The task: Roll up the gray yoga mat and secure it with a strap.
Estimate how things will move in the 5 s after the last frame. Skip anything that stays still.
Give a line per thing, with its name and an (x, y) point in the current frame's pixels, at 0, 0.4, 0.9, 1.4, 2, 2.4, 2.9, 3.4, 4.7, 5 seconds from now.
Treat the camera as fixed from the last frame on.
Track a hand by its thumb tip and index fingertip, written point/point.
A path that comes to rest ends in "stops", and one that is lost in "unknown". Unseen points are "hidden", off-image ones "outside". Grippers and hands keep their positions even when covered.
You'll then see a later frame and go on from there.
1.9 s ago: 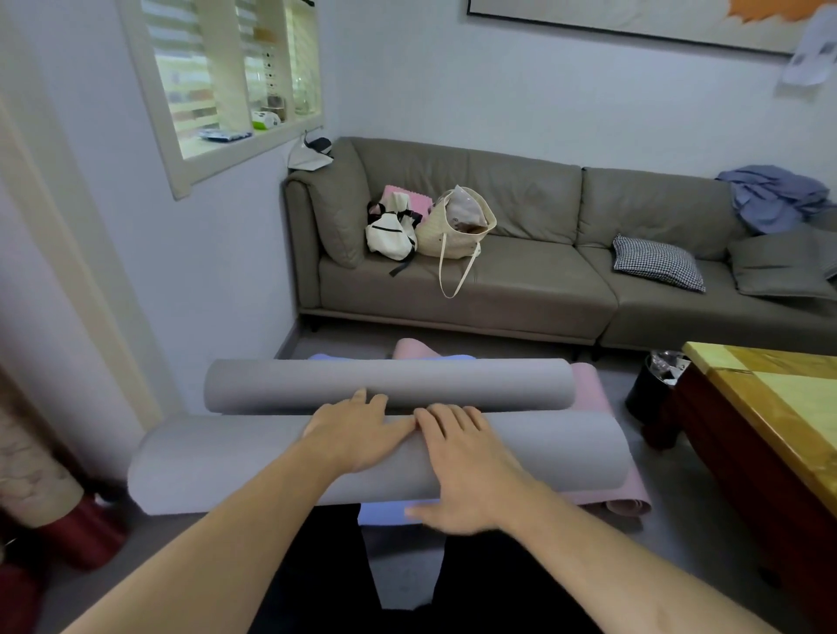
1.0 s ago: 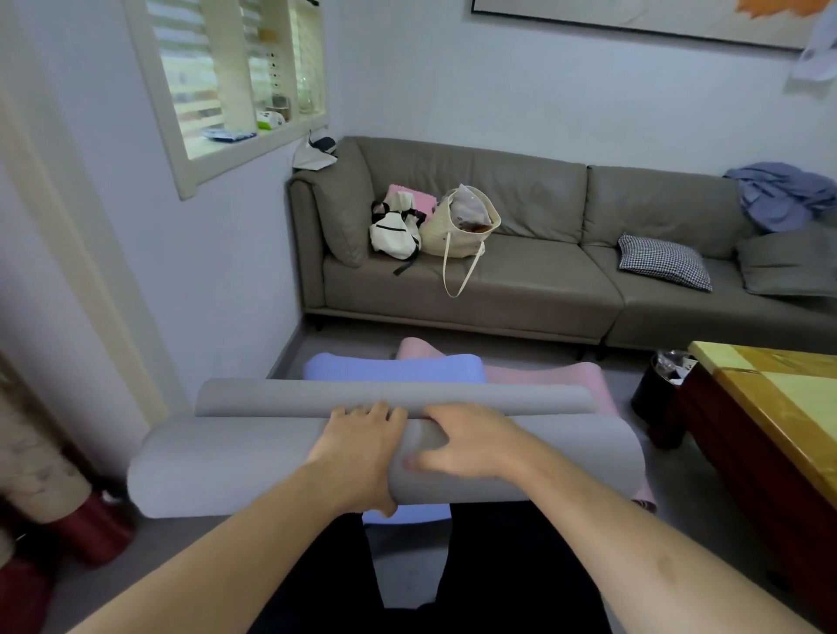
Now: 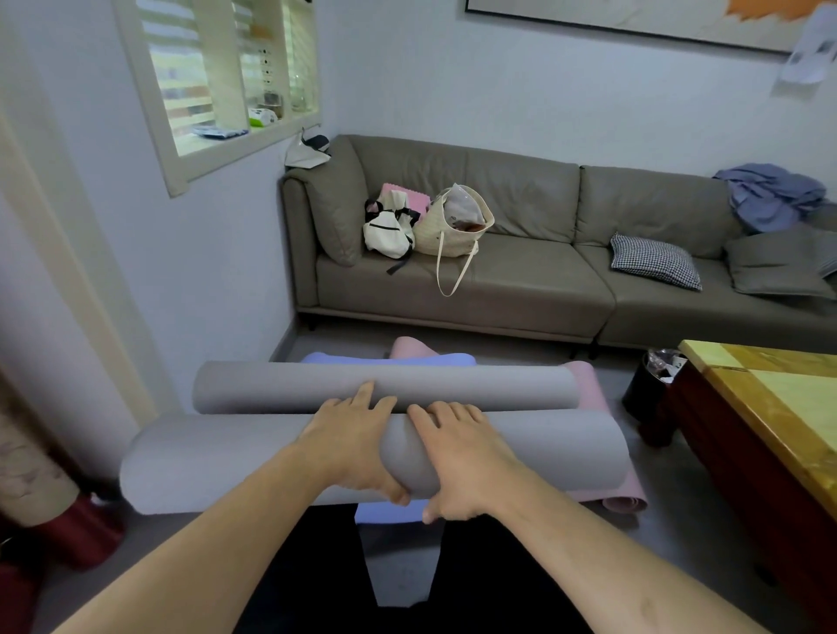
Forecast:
left hand: (408, 499)/(394, 399) (382, 491)/(389, 409) (401, 506)/(384, 437) (430, 457)/(386, 388) (399, 500)/(391, 412) (393, 491)/(389, 425) (389, 496)/(392, 423) (421, 410)/(381, 429) (430, 485)/(400, 389) (402, 515)/(397, 432)
right hand: (425, 511)/(413, 410) (420, 492)/(413, 422) (420, 414)/(408, 380) (428, 442)/(418, 415) (429, 496)/(416, 422) (428, 495)/(418, 412) (418, 448)/(415, 402) (421, 396)/(418, 367) (428, 401)/(426, 351) (433, 405)/(427, 352)

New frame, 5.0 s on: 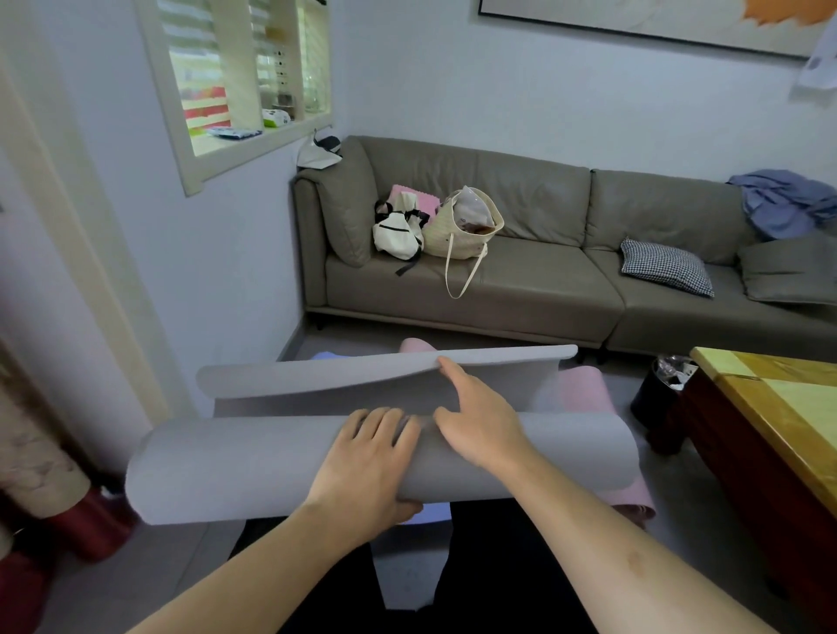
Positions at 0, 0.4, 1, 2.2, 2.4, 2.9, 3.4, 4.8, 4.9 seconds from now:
gray yoga mat: (385, 452) (386, 438) (388, 437) (383, 444) (386, 441) (382, 444) (386, 444) (389, 437) (392, 436)
left hand: (412, 517)/(408, 434) (429, 473)/(408, 393) (429, 462)/(389, 371) (382, 500)/(385, 398) (375, 495)/(383, 427) (381, 516)/(382, 419) (370, 491)/(384, 419) (398, 495)/(388, 405) (398, 501)/(381, 401)
right hand: (444, 408)/(439, 355) (456, 415)/(445, 359) (439, 503)/(440, 405) (433, 480)/(418, 412) (431, 489)/(422, 407) (449, 482)/(430, 415) (433, 400)/(424, 387) (421, 427)/(431, 407) (411, 471)/(432, 416)

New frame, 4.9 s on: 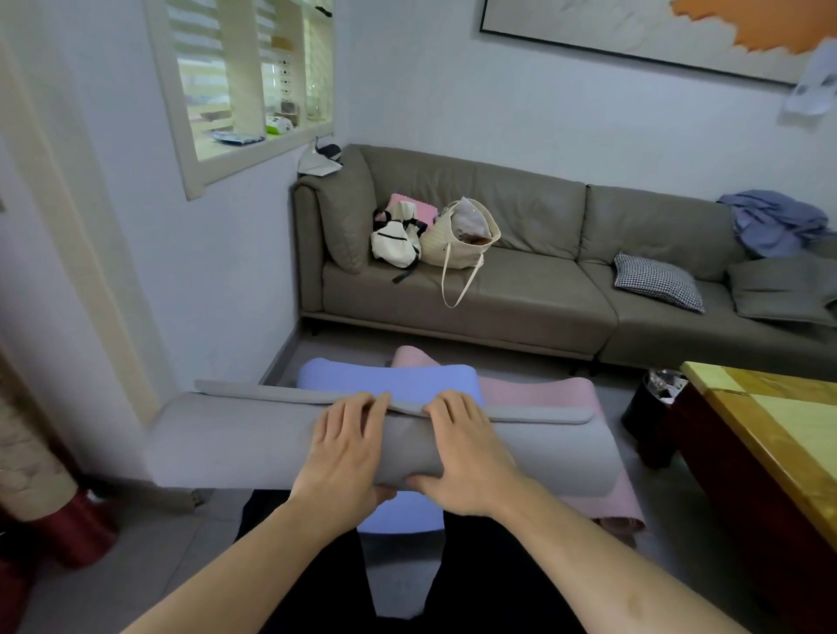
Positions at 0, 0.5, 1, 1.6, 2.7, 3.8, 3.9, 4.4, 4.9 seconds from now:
gray yoga mat: (387, 443) (388, 443) (389, 326) (368, 367) (409, 435) (404, 447) (404, 450) (407, 454) (400, 451)
left hand: (391, 508)/(378, 408) (403, 483)/(389, 411) (328, 309)/(317, 312) (383, 352)/(348, 302) (428, 463)/(407, 394) (388, 386)/(390, 401) (388, 388)/(390, 400) (393, 394)/(388, 401) (386, 380)/(381, 403)
right hand: (406, 478)/(427, 424) (412, 487)/(412, 404) (419, 388)/(449, 313) (382, 438)/(397, 384) (432, 373)/(428, 384) (428, 386)/(426, 406) (426, 387)/(423, 405) stops

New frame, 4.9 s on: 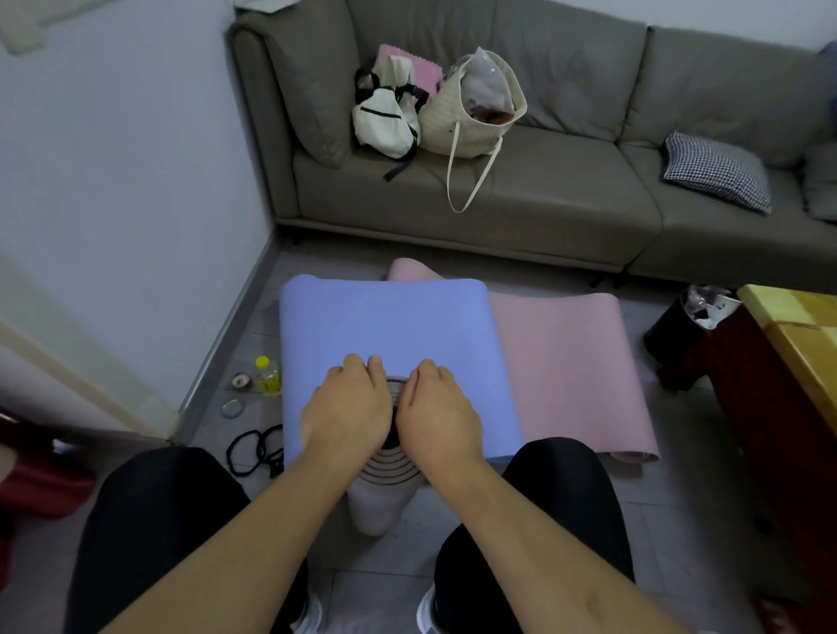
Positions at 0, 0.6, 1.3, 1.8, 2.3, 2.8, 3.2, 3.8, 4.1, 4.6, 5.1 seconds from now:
gray yoga mat: (388, 460) (397, 478) (393, 476) (384, 470) (384, 470) (384, 473) (414, 459) (356, 323) (346, 337) (349, 359) (358, 360)
left hand: (367, 359)/(362, 386) (373, 383)/(365, 387) (368, 381)/(364, 387) (348, 377)/(353, 396) (371, 377)/(363, 410) (380, 373)/(378, 409) (405, 407)/(389, 389) (305, 325)/(297, 306) (294, 349)/(292, 330) (252, 421)/(256, 420) (260, 438)/(256, 437)
right hand: (417, 373)/(417, 392) (423, 371)/(425, 389) (420, 379)/(420, 388) (392, 418)/(406, 406) (397, 412)/(423, 419) (394, 440)/(419, 423) (411, 402)/(433, 395) (360, 399)/(313, 329) (321, 390)/(295, 353) (297, 396)/(284, 378) (308, 408)/(293, 390)

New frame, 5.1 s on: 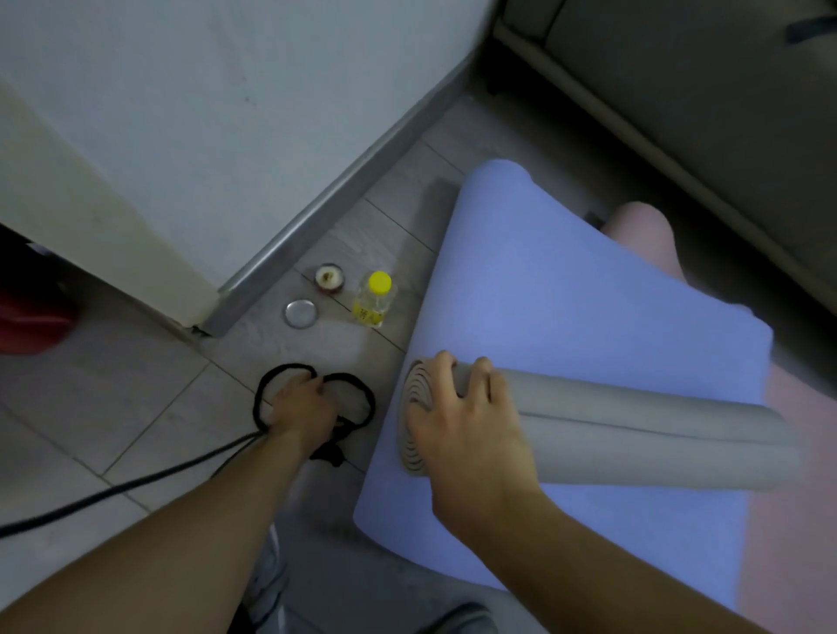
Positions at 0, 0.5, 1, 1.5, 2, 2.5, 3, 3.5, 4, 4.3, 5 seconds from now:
gray yoga mat: (588, 429) (696, 454) hidden hidden hidden hidden hidden hidden hidden hidden hidden
black elastic strap: (281, 392) (324, 326) hidden hidden hidden hidden hidden hidden hidden hidden hidden
left hand: (322, 393)/(317, 379) (331, 334)/(326, 323) unknown
right hand: (437, 453)/(421, 391) (568, 520)/(556, 424) unknown

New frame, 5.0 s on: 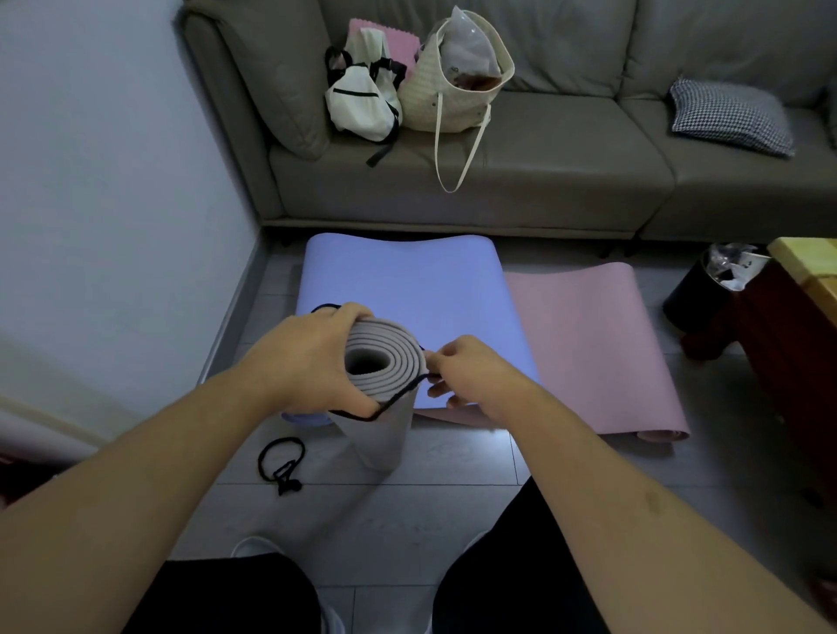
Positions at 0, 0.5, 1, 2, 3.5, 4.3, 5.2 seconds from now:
gray yoga mat: (381, 390) (383, 391) (372, 391) (392, 391) (552, 454) (525, 602) outside
black elastic strap: (387, 399) (377, 429) (375, 438) (389, 438) (398, 294) (353, 368) (454, 369)
left hand: (377, 410)/(375, 321) (398, 391)/(381, 331) (341, 343)/(341, 360) (349, 398)/(339, 391) outside (303, 251)/(321, 271) (306, 360)/(330, 390)
right hand: (422, 355)/(428, 378) (428, 386)/(425, 390) (431, 386)/(435, 390) (438, 390)/(434, 390) unknown

